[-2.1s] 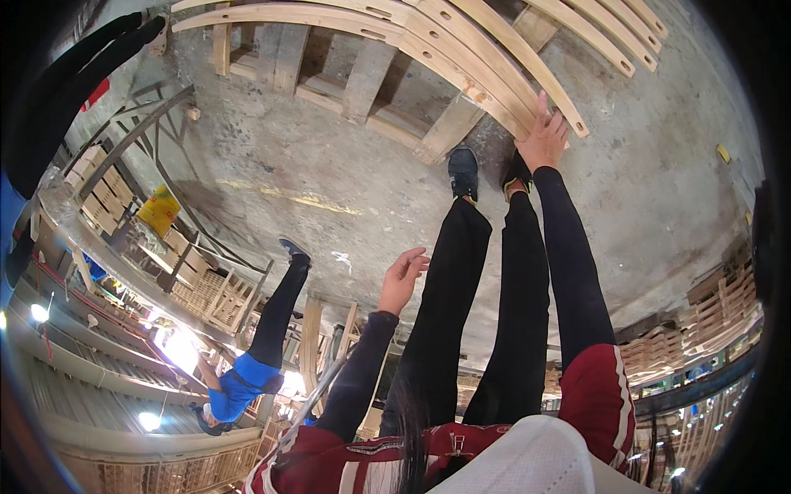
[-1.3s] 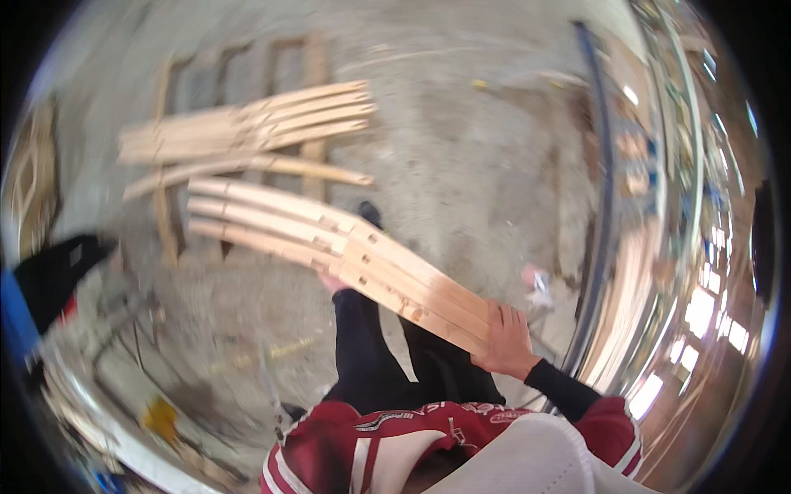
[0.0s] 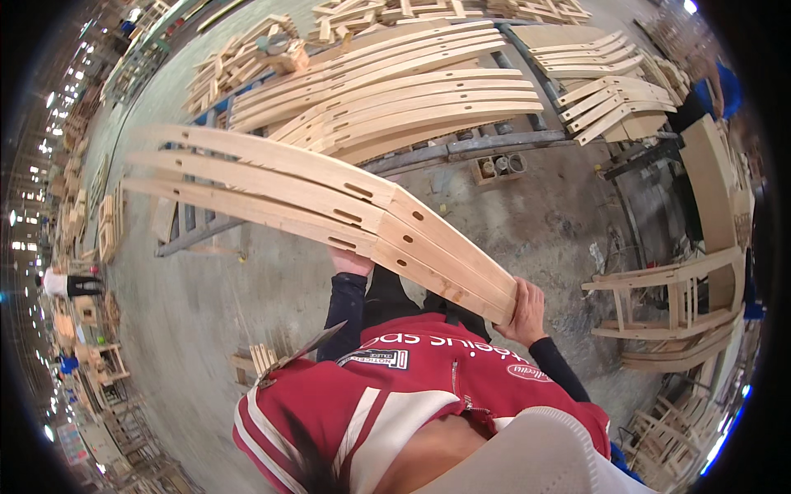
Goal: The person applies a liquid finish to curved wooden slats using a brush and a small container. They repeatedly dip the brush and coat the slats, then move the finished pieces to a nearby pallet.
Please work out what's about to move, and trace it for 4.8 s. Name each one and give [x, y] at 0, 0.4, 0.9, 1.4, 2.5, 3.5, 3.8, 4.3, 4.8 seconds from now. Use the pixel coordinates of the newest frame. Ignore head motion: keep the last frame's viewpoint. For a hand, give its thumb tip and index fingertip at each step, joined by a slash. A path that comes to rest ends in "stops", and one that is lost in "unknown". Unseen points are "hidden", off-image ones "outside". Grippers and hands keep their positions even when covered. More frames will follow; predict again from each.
bundle of three curved wooden slats: [383, 222] [430, 147] [469, 167] [470, 167] [362, 158] [326, 79] [324, 79] [324, 79] [304, 87]
left hand: [326, 224]/[351, 204] [399, 125]/[425, 125] [451, 151]/[474, 165] [458, 254]/[430, 222] [343, 223]/[326, 172] [268, 132]/[272, 93] [264, 129]/[273, 95] [267, 130]/[267, 94] [229, 239]/[220, 229]
right hand: [499, 316]/[518, 277] [453, 311]/[497, 281] [431, 319]/[479, 310] [431, 304]/[476, 293] [350, 238]/[364, 226] [399, 95]/[371, 55] [402, 92]/[369, 56] [408, 93]/[375, 58] [228, 217]/[221, 210]

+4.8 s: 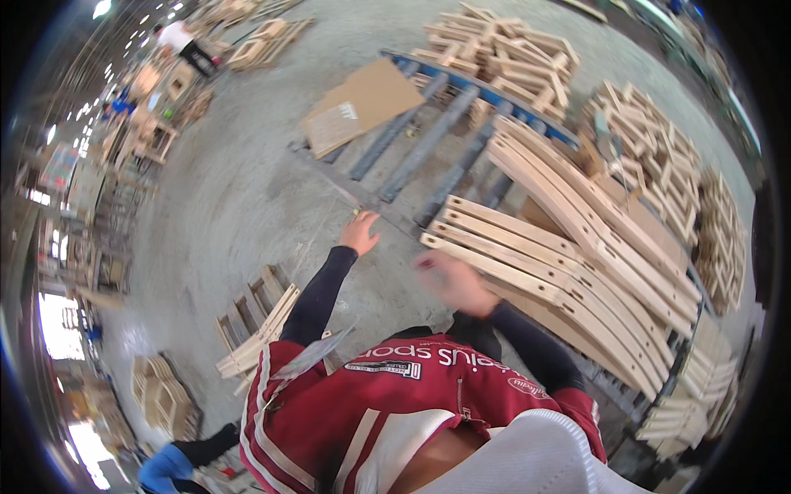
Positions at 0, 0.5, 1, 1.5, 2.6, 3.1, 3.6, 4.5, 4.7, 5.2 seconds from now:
bundle of three curved wooden slats: [266, 331] [266, 331] [266, 331] [266, 331] [268, 342] [272, 335] [250, 338] [256, 288] [277, 286] [355, 276]
left hand: [377, 236]/[376, 217] [282, 352]/[276, 352] [269, 380]/[273, 389] [294, 352]/[292, 351] [290, 284]/[305, 304] [300, 290]/[309, 308] [267, 285]/[280, 303] [256, 194]/[277, 206] [271, 189]/[292, 195] [289, 192]/[315, 177]
right hand: [427, 282]/[426, 264] [268, 430]/[256, 421] [242, 407]/[249, 412] [206, 347]/[214, 365] [256, 240]/[256, 252] [246, 240]/[248, 248] [255, 252]/[257, 254] [254, 304]/[270, 305] [270, 314]/[291, 308] [361, 316]/[378, 295]

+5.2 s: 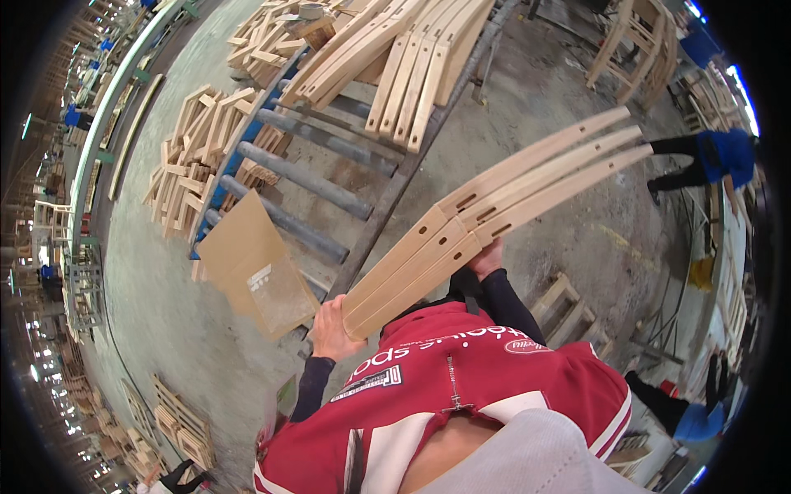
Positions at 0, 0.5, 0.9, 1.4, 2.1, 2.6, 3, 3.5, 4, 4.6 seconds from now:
bundle of three curved wooden slats: [457, 228] [427, 47] [423, 39] stops
single curved wooden slat: [551, 362] [551, 362] [551, 362] [551, 362] [551, 362] [551, 362] [546, 360] [546, 358] [582, 345] [542, 262]
single curved wooden slat: [539, 364] [539, 364] [539, 364] [539, 364] [539, 364] [539, 364] [539, 364] [539, 364] [563, 346] [533, 283]
left hand: [363, 336]/[344, 295] [420, 173]/[378, 145] [421, 126]/[382, 106] [417, 125]/[377, 90] [504, 242]/[539, 211] [527, 314]/[555, 303] [513, 353]/[528, 336] [523, 359]/[537, 347] [542, 339]/[553, 319] [523, 296]/[524, 258]
right hand: [495, 222]/[469, 214] [456, 55]/[434, 59] [437, 55]/[440, 59] [447, 66]/[454, 67] [508, 335]/[502, 336] [502, 361]/[497, 361] [483, 338]/[486, 348] [484, 337]/[484, 345] [529, 361]/[524, 341] [552, 276]/[542, 269]

